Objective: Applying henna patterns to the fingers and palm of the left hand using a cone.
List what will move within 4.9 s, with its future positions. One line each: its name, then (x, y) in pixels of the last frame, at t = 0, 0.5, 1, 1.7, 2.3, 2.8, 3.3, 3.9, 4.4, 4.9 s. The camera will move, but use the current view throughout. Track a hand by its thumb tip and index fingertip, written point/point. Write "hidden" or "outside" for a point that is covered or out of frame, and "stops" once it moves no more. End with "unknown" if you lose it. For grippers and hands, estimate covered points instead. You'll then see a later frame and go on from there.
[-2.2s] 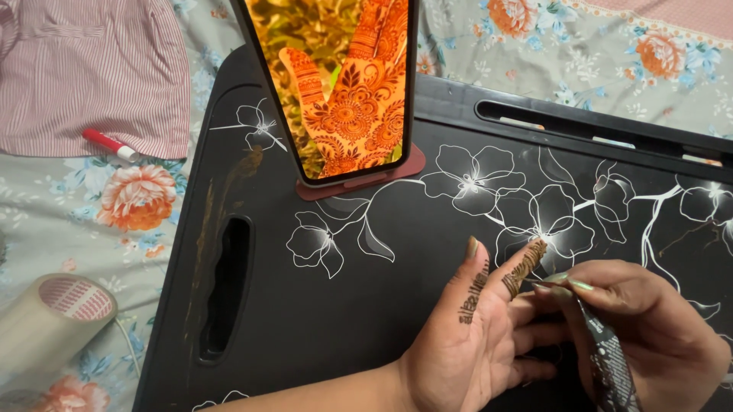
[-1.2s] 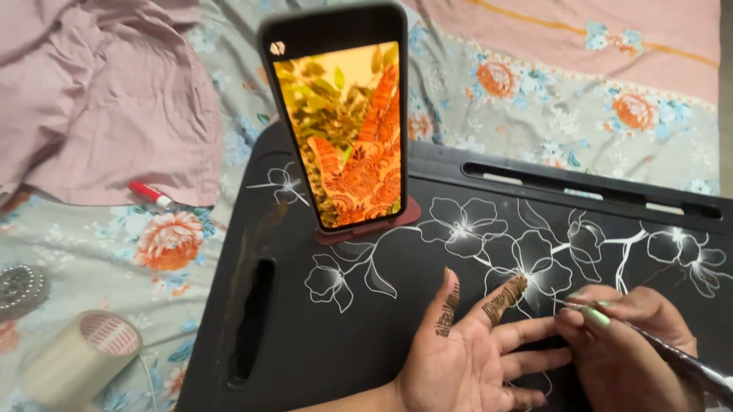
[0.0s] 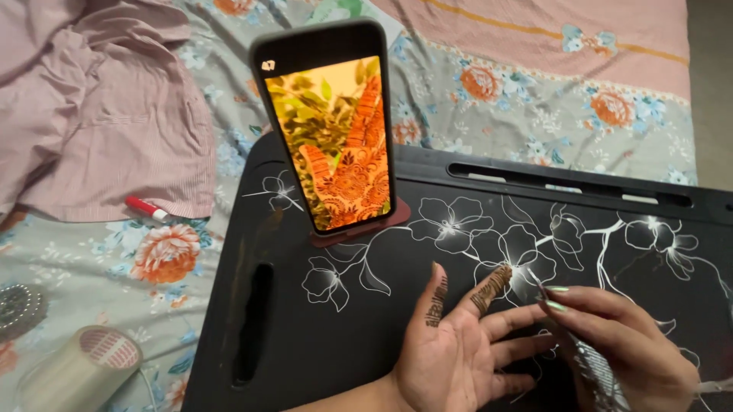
black and silver patterned henna cone: (589, 364) (575, 373) (572, 370) (560, 362) (549, 357) (548, 358) (653, 363) (573, 376) (554, 370) (549, 368)
right hand: (562, 341)/(558, 310) (566, 350)/(557, 329) (535, 331)/(541, 310) (526, 307)/(537, 303) (520, 301)/(532, 298) (517, 302)/(528, 310) (593, 312)/(595, 302) (533, 319)/(544, 314) (528, 314)/(540, 311) (523, 315)/(535, 311)

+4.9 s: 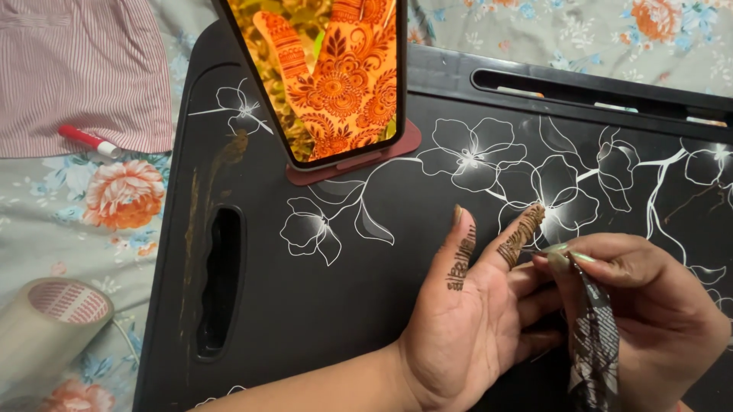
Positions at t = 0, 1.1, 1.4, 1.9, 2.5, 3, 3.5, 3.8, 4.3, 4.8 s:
black and silver patterned henna cone: (596, 327) (600, 320) (599, 320) (599, 327) (605, 328) (612, 322) outside outside (656, 346) (627, 344)
left hand: (453, 210)/(551, 213) (449, 209)/(556, 214) (449, 209)/(554, 214) (454, 210)/(549, 209) (454, 211)/(549, 210) (451, 210)/(555, 213) (452, 222)/(553, 217) (446, 222)/(557, 207) (442, 217)/(558, 197) (436, 219)/(550, 202)
right hand: (563, 265)/(579, 260) (567, 252)/(586, 259) (566, 253)/(587, 257) (563, 263)/(583, 267) (565, 263)/(590, 266) (579, 249)/(601, 257) (669, 250)/(678, 254) (663, 252)/(672, 242) (593, 301)/(604, 273) (583, 281)/(587, 255)

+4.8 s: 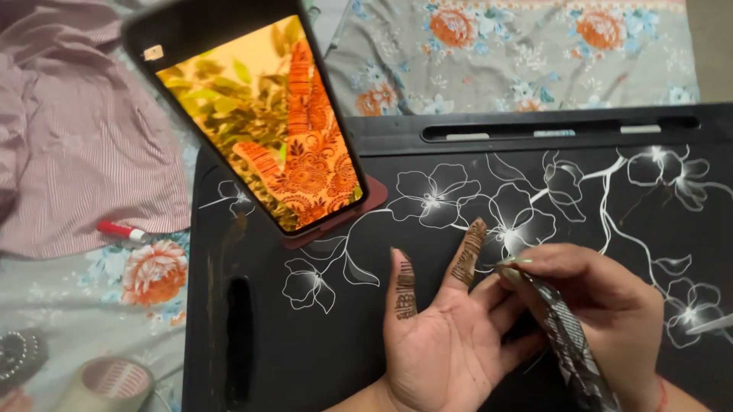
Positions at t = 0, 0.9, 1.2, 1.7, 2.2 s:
black and silver patterned henna cone: (566, 338) (549, 330) (547, 328) stops

